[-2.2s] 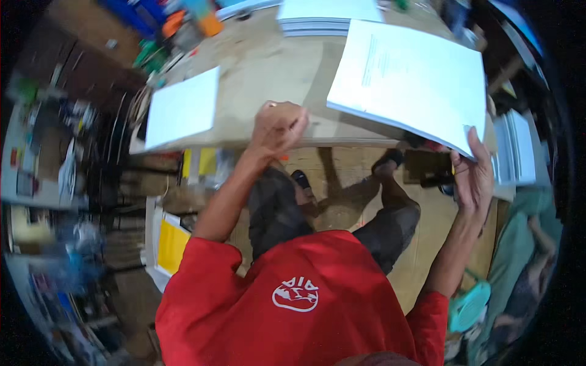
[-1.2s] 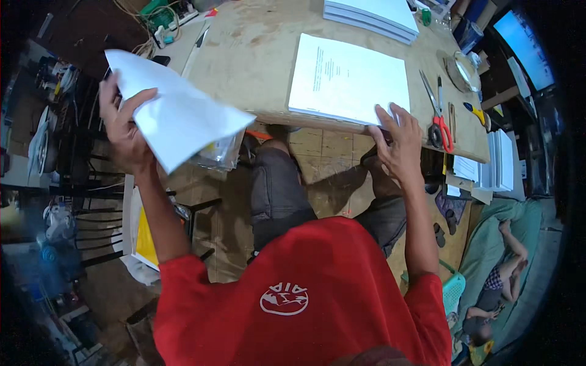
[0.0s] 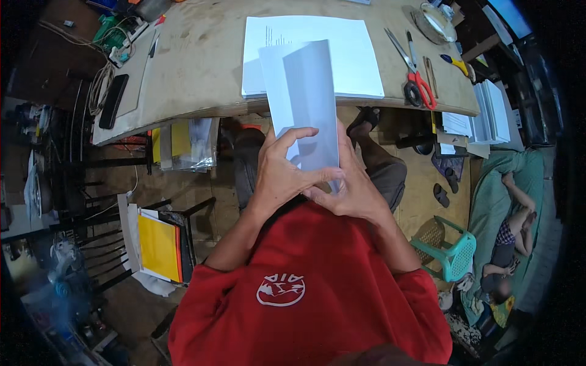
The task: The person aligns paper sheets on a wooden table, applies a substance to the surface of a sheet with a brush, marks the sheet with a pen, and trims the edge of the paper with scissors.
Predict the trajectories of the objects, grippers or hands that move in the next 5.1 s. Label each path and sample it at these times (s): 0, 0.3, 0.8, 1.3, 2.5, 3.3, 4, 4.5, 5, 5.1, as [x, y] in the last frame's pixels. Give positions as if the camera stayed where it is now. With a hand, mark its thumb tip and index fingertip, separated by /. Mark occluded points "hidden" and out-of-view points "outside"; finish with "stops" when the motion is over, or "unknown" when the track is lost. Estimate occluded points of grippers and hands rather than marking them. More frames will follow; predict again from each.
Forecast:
blank white paper sheet: [288, 101] [294, 102] [288, 68] [314, 61] [264, 47] [263, 46] [276, 90] [315, 97] stops
blank white paper sheet: [320, 96] [341, 107] [417, 118] [485, 126] [338, 74] [357, 53] [313, 59] [313, 57] stops
left hand: [338, 176]/[313, 131] [330, 171]/[317, 140] [199, 30]/[206, 29] [337, 9]/[316, 20] [278, 61]/[265, 53] [339, 103]/[346, 113] [252, 72]/[239, 64] [244, 81]/[239, 76] [239, 80]/[238, 75] [238, 81]/[238, 76]
right hand: [312, 191]/[339, 116] [317, 194]/[343, 120] [421, 146]/[413, 140] [492, 175]/[488, 162] [395, 122]/[398, 133] [421, 67]/[414, 66] [392, 104]/[391, 103] [394, 93]/[392, 87] [393, 96]/[388, 85] [392, 96]/[387, 85]

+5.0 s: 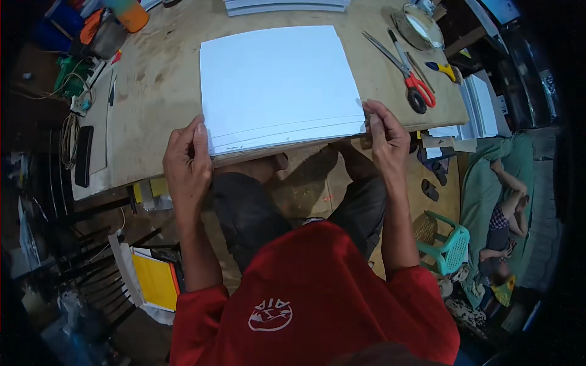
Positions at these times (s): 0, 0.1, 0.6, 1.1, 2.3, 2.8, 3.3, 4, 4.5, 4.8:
left hand: [201, 128]/[200, 118] [200, 129]/[200, 119] [197, 146]/[195, 132] [202, 153]/[200, 135] [207, 158]/[206, 143] [210, 166]/[208, 153] [216, 169]/[210, 155] [221, 170]/[214, 153] stops
right hand: [375, 117]/[369, 104] [374, 116]/[367, 104] [382, 118]/[379, 104] [370, 115]/[365, 103] [380, 132]/[379, 118] [372, 137]/[377, 121] [379, 132]/[384, 116] stops

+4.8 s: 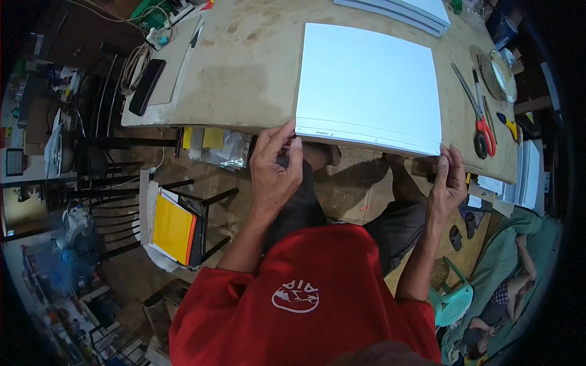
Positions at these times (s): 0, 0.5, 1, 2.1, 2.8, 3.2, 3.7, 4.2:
brush with yellow and blue handle: [509, 125] [509, 125] [509, 125] [509, 125] [509, 125] [518, 121] [513, 72] [530, 82]
left hand: [297, 141]/[296, 120] [292, 141]/[289, 113] [291, 143]/[287, 116] [297, 143]/[292, 115] [280, 131]/[268, 100] [369, 104]/[371, 82] [370, 128]/[373, 87] [374, 122]/[373, 90]
right hand: [446, 159]/[452, 145] [445, 153]/[451, 139] [444, 152]/[448, 138] [445, 153]/[449, 140] [493, 148]/[500, 137] [522, 132]/[523, 126] [510, 69]/[515, 69] [524, 77]/[528, 81]

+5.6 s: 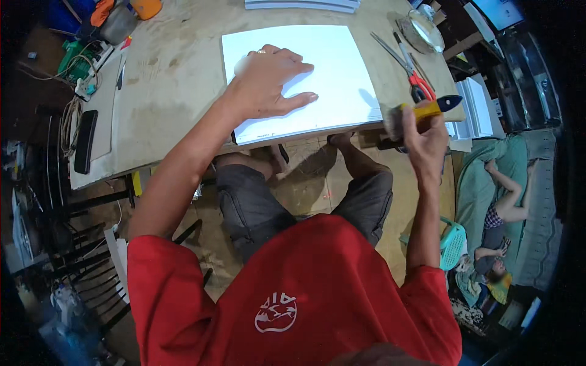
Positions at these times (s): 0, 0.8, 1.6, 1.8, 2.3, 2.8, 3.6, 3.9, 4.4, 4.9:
blank white paper sheet: [308, 121] [308, 121] [308, 121] [308, 121] [308, 121] [308, 121] [308, 121] [308, 121] [308, 121] [291, 80]
blank white paper sheet: [299, 75] [299, 75] [299, 75] [299, 75] [299, 75] [299, 75] [299, 75] [299, 75] [321, 48] [361, 28]
brush with yellow and blue handle: [423, 111] [373, 124] [278, 161] [331, 132] [375, 122] [458, 111] [447, 80] stops
left hand: [311, 99]/[308, 68] [314, 94]/[314, 72] [316, 91]/[315, 67] [317, 93]/[315, 68] [306, 91]/[309, 70] [299, 90]/[302, 68] [287, 91]/[280, 79] [296, 84]/[288, 76] [306, 54]/[290, 54] [246, 65]/[227, 34]
right hand: [409, 109]/[416, 108] [351, 122]/[360, 117] [245, 164]/[249, 153] [303, 132]/[308, 121] [352, 120]/[360, 116] [449, 103]/[452, 102] [379, 52]/[372, 42] [330, 30]/[334, 13] [378, 47]/[371, 49] [405, 65]/[395, 61]

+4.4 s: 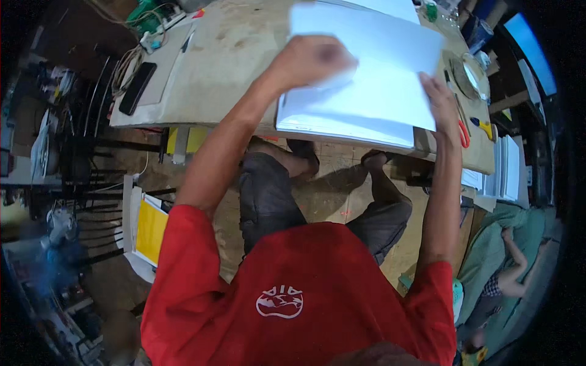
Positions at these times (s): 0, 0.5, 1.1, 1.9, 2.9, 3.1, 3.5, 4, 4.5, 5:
blank white paper sheet: [341, 121] [337, 89] [252, 53] [191, 99] stops
blank white paper sheet: [371, 66] [412, 56] [425, 52] [463, 31] [352, 80] [351, 81] [349, 89] [343, 90] [342, 89] [343, 81]
left hand: [354, 67]/[340, 64] [299, 64]/[288, 32] [193, 44]/[191, 21] [447, 81]/[468, 56] [292, 136]/[279, 103] [292, 136]/[282, 111] [293, 132]/[284, 117] [278, 134]/[272, 118] [276, 134]/[273, 121] [283, 122]/[279, 112]
right hand: [423, 77]/[417, 77] [446, 102]/[438, 95] [449, 103]/[440, 94] [412, 102]/[447, 69] [417, 96]/[411, 94] [415, 96]/[410, 96] [413, 100]/[411, 96] [406, 101]/[408, 96] [405, 148]/[407, 139] [408, 136]/[410, 127]

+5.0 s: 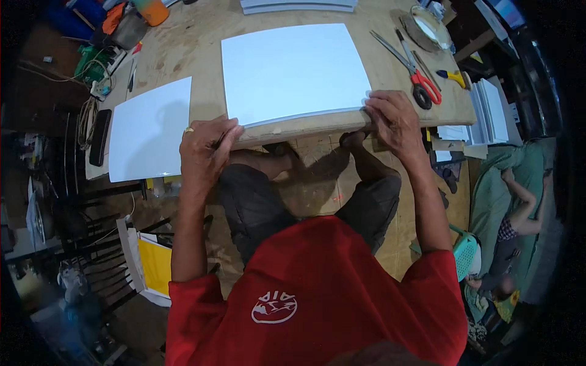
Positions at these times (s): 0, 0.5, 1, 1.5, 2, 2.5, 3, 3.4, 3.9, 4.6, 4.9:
gray marker pen with black tip: [405, 46] [405, 46] [405, 46] [405, 46] [404, 38] [372, 43] [330, 46] [338, 56] [375, 34] [361, 23] [361, 23]
scissors with red and black handles: [414, 73] [414, 73] [414, 73] [414, 73] [414, 73] [414, 73] [414, 73] [414, 73] [414, 73] [425, 83] [434, 88]
left hand: [240, 131]/[233, 122] [331, 118]/[333, 116] [246, 129]/[252, 121] [246, 130]/[252, 121] [224, 126]/[226, 126] [221, 177]/[219, 195] [233, 191]/[233, 184] [224, 194]/[225, 201] [266, 180]/[268, 174] [284, 27]/[268, 31] [290, 36]/[281, 28]
right hand: [375, 109]/[374, 100] [377, 109]/[376, 102] [386, 103]/[384, 94] [357, 122]/[349, 108] [409, 46]/[408, 36] [360, 33]/[346, 32] [310, 46]/[312, 61] [314, 54]/[317, 68] [368, 28]/[365, 19] [429, 108]/[431, 98] [425, 106]/[427, 97]

